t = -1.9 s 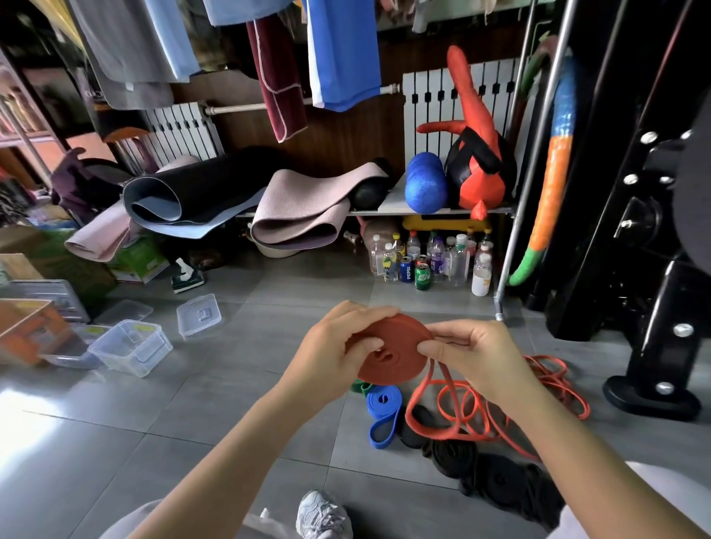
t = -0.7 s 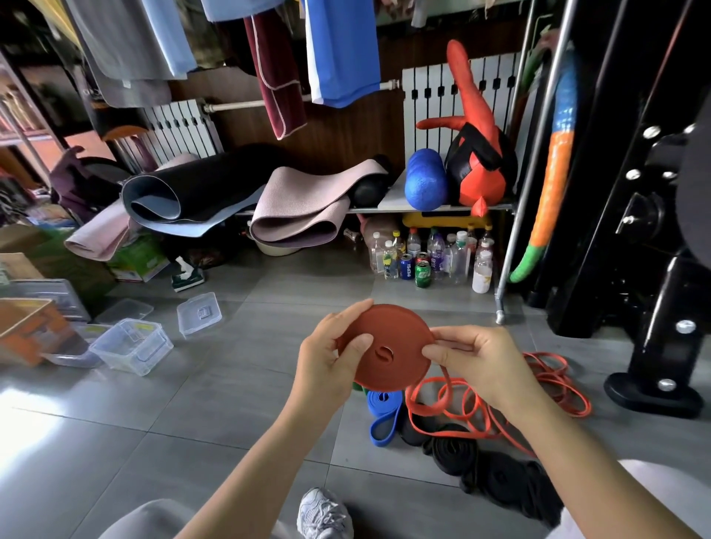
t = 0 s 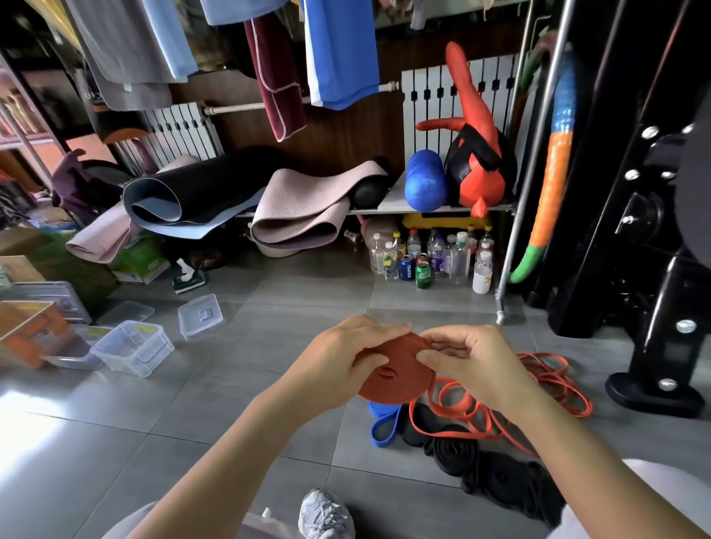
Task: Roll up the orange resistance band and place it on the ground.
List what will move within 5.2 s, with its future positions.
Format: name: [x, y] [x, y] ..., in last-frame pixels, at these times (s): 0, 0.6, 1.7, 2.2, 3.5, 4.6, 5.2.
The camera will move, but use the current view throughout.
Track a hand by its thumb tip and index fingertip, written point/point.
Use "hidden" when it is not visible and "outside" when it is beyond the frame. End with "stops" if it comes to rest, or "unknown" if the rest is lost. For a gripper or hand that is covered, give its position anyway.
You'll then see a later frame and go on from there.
dull orange coiled resistance band: [394, 370] [384, 345] [341, 287] [331, 369] [341, 395] stops
bright orange resistance band: [455, 413] [455, 413] [455, 413] [455, 413] [455, 413] [453, 395] [478, 322]
left hand: [381, 355]/[412, 321] [364, 337]/[370, 297] [321, 285]/[317, 254] [321, 363]/[314, 351] [346, 403]/[328, 384] [425, 414]/[427, 412] [461, 270]/[461, 264]
right hand: [415, 357]/[410, 339] [420, 344]/[418, 317] [381, 285]/[379, 277] [349, 375]/[354, 373] [352, 400]/[357, 400] [453, 434]/[454, 408] [475, 323]/[482, 319]

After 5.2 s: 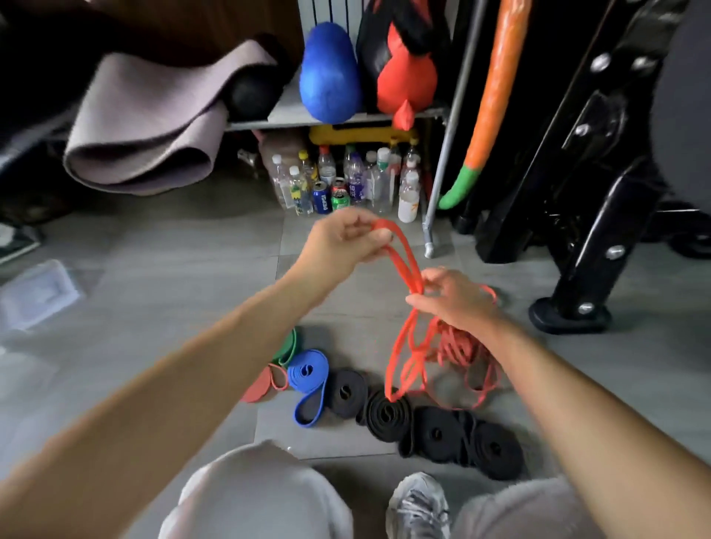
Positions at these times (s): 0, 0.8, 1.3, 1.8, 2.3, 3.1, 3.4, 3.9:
bright orange resistance band: [411, 300] [398, 152] [358, 153] [333, 330] [194, 289] [263, 339] [235, 442] [246, 470]
left hand: [385, 238]/[384, 231] outside [123, 130]/[196, 87] [341, 347]/[356, 379] [109, 308]/[114, 354] [169, 282]/[197, 322] [138, 351]/[165, 382] [237, 420]/[243, 461]
right hand: [407, 300]/[416, 297] [389, 140]/[376, 146] unknown

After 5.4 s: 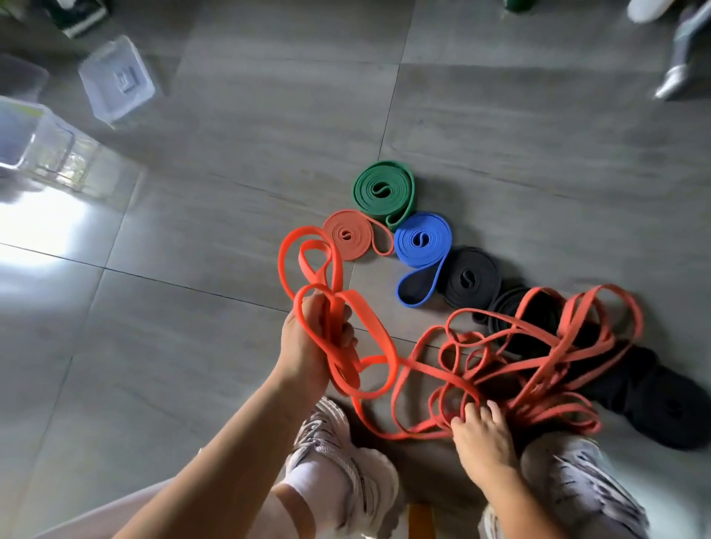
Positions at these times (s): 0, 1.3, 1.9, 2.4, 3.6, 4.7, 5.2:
bright orange resistance band: [337, 322] outside [269, 507] [140, 504] outside outside outside
tangled dull orange resistance bands: [528, 367] hidden hidden hidden outside outside outside
left hand: [329, 300]/[333, 312] [139, 446]/[127, 513] [228, 454]/[243, 477] [41, 437]/[51, 454] unknown

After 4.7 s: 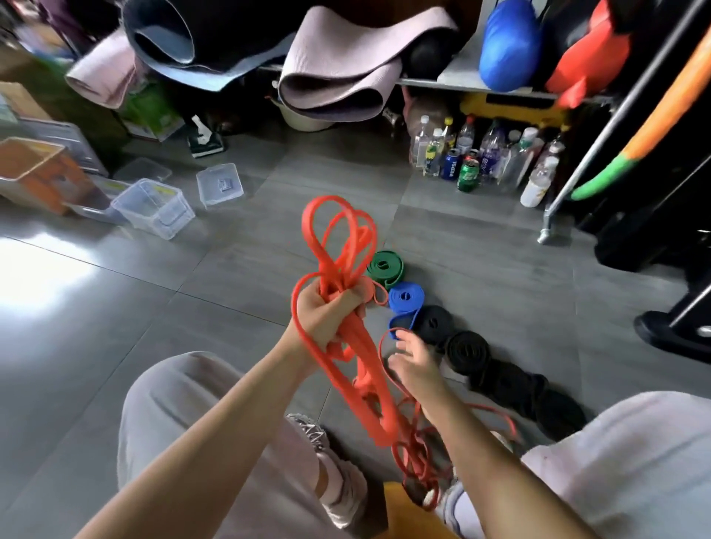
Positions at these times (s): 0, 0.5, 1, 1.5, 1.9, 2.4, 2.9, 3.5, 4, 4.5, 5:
bright orange resistance band: [350, 322] [323, 340] [359, 354] [396, 411] [391, 387] [372, 383] [341, 371] [333, 407] [321, 416] [331, 386] [323, 365]
tangled dull orange resistance bands: [428, 445] [410, 418] [443, 375] [473, 372] [470, 376] [442, 404] [450, 400] [443, 398] [427, 410] [426, 436] [423, 429]
left hand: [365, 289]/[368, 300] [342, 310]/[334, 315] [375, 346]/[367, 349] [431, 384]/[438, 385] [418, 367]/[427, 368] [397, 356]/[408, 351] [371, 344]/[371, 353] [337, 395]/[334, 393] [342, 410]/[341, 412] [362, 370]/[359, 371] [354, 338]/[352, 337]
right hand: [384, 364]/[390, 339] [367, 343]/[381, 371] [460, 290]/[462, 303] [483, 284]/[500, 298] [478, 301]/[463, 339] [420, 363]/[414, 363] [443, 356]/[434, 360] [483, 332]/[462, 346] [431, 372]/[421, 382] [381, 401]/[388, 390] [384, 396]/[394, 410]

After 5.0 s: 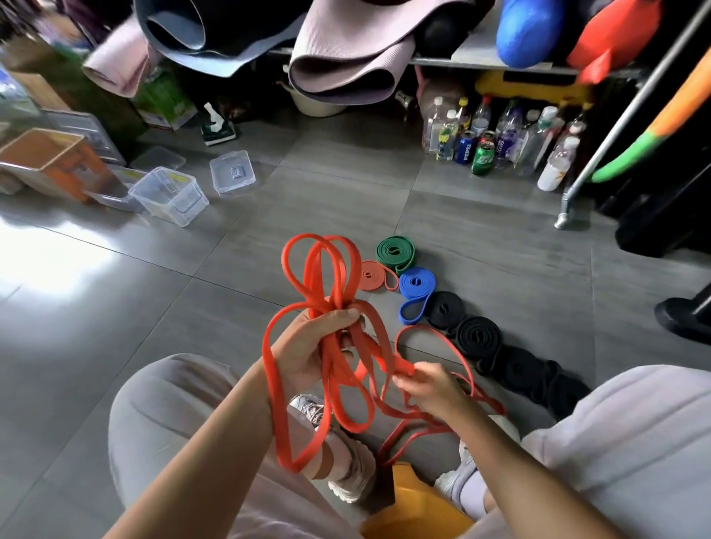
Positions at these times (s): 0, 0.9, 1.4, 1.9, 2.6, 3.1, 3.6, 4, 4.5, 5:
bright orange resistance band: [331, 345] [348, 358] [328, 361] [309, 363] [333, 316] [383, 358] [392, 365] [437, 384] [469, 378] [465, 383]
tangled dull orange resistance bands: [428, 406] [439, 391] [461, 382] [439, 413] [451, 450] stops
left hand: [360, 317]/[358, 316] [372, 337]/[368, 339] unknown
right hand: [392, 377]/[402, 390] [464, 326]/[453, 333] [582, 302]/[568, 334] [437, 375]/[446, 388] [407, 355]/[403, 334] [461, 262]/[432, 296] [419, 274]/[404, 299] [443, 301]/[437, 299] [460, 324]/[455, 293] [444, 346]/[433, 316]

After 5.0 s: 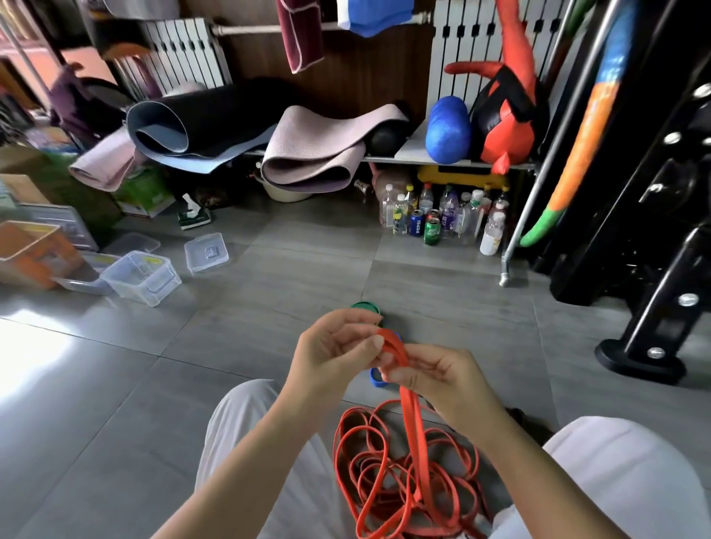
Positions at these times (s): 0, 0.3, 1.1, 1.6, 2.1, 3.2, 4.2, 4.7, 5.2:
bright orange resistance band: [409, 406] [413, 384] [401, 375] [398, 366] [390, 362] [375, 319] [378, 291] [373, 278] [389, 273]
left hand: [380, 341]/[381, 320] [375, 369]/[384, 353] [384, 379]/[383, 365] [383, 364]/[391, 343] [378, 362]/[383, 356] [358, 316]/[363, 306] [377, 297]/[378, 286] [366, 279]/[367, 260] [383, 276]/[378, 262]
right hand: [390, 376]/[381, 354] [387, 377]/[379, 369] [390, 387]/[385, 362] [390, 369]/[381, 360] [378, 368]/[374, 355] [377, 332]/[376, 315] [383, 306]/[378, 289] [385, 299]/[385, 280] [389, 293]/[389, 283]

